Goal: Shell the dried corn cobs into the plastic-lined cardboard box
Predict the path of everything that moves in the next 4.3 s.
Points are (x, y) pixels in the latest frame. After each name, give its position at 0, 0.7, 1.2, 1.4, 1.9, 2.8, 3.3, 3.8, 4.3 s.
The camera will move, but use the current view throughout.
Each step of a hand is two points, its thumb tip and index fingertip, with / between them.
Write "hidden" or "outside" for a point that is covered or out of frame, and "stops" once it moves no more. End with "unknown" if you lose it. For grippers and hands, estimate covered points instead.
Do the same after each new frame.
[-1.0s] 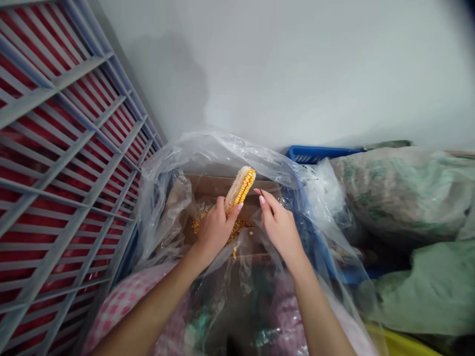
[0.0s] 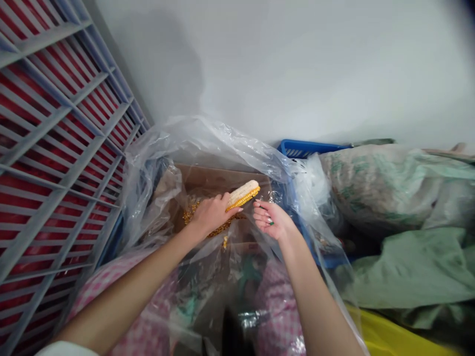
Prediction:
small green-handled screwdriver: (264, 213) (260, 202) (263, 203) (268, 206) (254, 207) (261, 206) (258, 208) (252, 200) (251, 203)
left hand: (241, 209)/(227, 203) (238, 204)/(232, 212) (236, 202)/(231, 212) (231, 198)/(223, 206) (232, 201)/(225, 203) (225, 194)/(222, 206) (234, 205)/(230, 211) (231, 193)/(234, 205) (228, 200)/(224, 206)
right hand: (256, 203)/(261, 207) (259, 200)/(258, 210) (259, 201)/(260, 209) (263, 203)/(262, 214) (252, 204)/(251, 217) (257, 203)/(258, 213) (258, 208)/(257, 215) (252, 198)/(252, 210) (251, 204)/(252, 214)

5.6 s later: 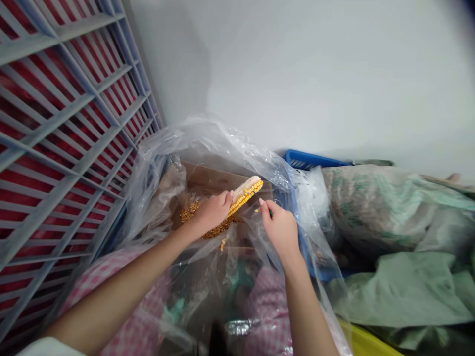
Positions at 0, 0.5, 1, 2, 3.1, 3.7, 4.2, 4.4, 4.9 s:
small green-handled screwdriver: (268, 210) (258, 207) (254, 201) (262, 199) (274, 212) (267, 212) (265, 210) (264, 209) (275, 207)
left hand: (232, 194)/(231, 202) (235, 205)/(230, 210) unknown
right hand: (262, 203)/(261, 214) (259, 209)/(259, 218) (255, 199)/(253, 215) (264, 199)/(261, 213) (267, 206)/(266, 215) (267, 212)/(268, 222) unknown

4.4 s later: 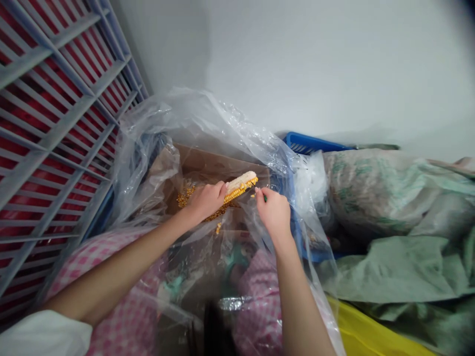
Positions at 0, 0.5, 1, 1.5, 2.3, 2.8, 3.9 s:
partly shelled dried corn cob: (231, 192) (228, 180) (231, 184) (233, 190) (227, 184) (225, 181) (231, 206)
small green-handled screwdriver: (259, 193) (269, 190) (267, 192) (270, 195) (267, 191) hidden hidden
left hand: (227, 187)/(221, 193) (220, 175)/(217, 182) (225, 179)/(219, 185) (228, 183)/(222, 191) (221, 172)/(218, 183) (218, 168)/(213, 180) (230, 190)/(220, 202)
right hand: (259, 191)/(258, 202) (264, 183)/(261, 193) (264, 188)/(263, 199) (266, 189)/(265, 203) (264, 190)/(267, 206) (288, 178)/(280, 186) (280, 167)/(261, 187)

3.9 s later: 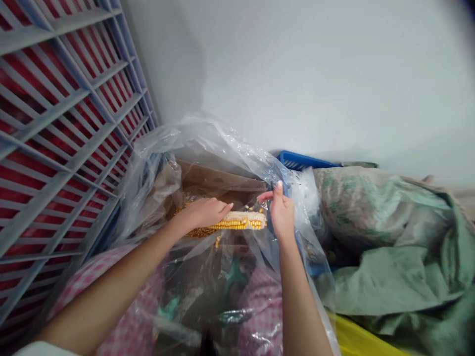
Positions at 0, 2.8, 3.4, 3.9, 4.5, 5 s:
partly shelled dried corn cob: (232, 221) (215, 200) (212, 202) (209, 203) (213, 201) (214, 201)
small green-handled screwdriver: hidden (232, 221) (225, 222) (222, 223) (226, 223) (228, 225)
left hand: (232, 205)/(221, 217) (195, 158)/(213, 168) (201, 165)/(206, 169) (203, 165)/(205, 169) (196, 159)/(210, 171) (193, 161)/(206, 174)
right hand: (277, 185)/(260, 202) (219, 226)/(225, 227) (211, 226)/(219, 230) (208, 226)/(216, 233) (211, 228)/(222, 233) (213, 230)/(223, 234)

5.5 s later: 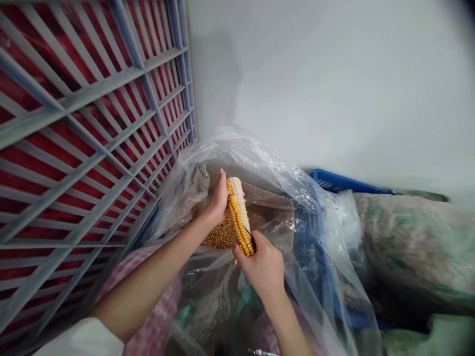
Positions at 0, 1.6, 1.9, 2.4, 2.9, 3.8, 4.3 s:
partly shelled dried corn cob: (240, 218) (237, 220) (239, 218) (239, 221) (252, 234) (279, 241) (273, 239)
left hand: (222, 171)/(243, 186) (216, 172)/(233, 181) (214, 170)/(228, 181) (228, 162)/(235, 185) (246, 183)/(240, 210) (253, 209)/(257, 211) (252, 200)/(251, 210)
right hand: (240, 243)/(249, 249) (241, 249)/(248, 252) (241, 249)/(249, 255) (243, 248)/(251, 253) (258, 251)/(269, 256) (291, 258)/(298, 265) (282, 254)/(291, 264)

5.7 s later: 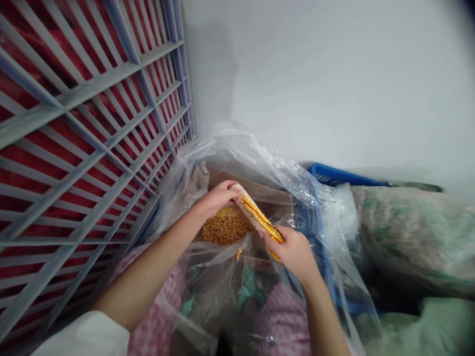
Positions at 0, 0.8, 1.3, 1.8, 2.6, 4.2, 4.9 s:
partly shelled dried corn cob: (258, 219) (253, 205) (244, 199) (253, 198) (254, 191) (256, 204) (253, 182)
small green-handled screwdriver: hidden hidden (264, 216) (263, 218) (265, 210) (266, 212) (282, 212)
left hand: (244, 192)/(243, 188) (242, 181)/(256, 188) (241, 184)/(248, 189) (249, 197)/(251, 197) (249, 190)/(256, 191) (259, 195)/(255, 203) (248, 187)/(250, 191)
right hand: (263, 233)/(270, 242) (257, 217)/(252, 224) (264, 216)/(258, 219) (265, 221)/(264, 234) (267, 213)/(260, 221) (269, 215)/(263, 222) (282, 212)/(275, 216)

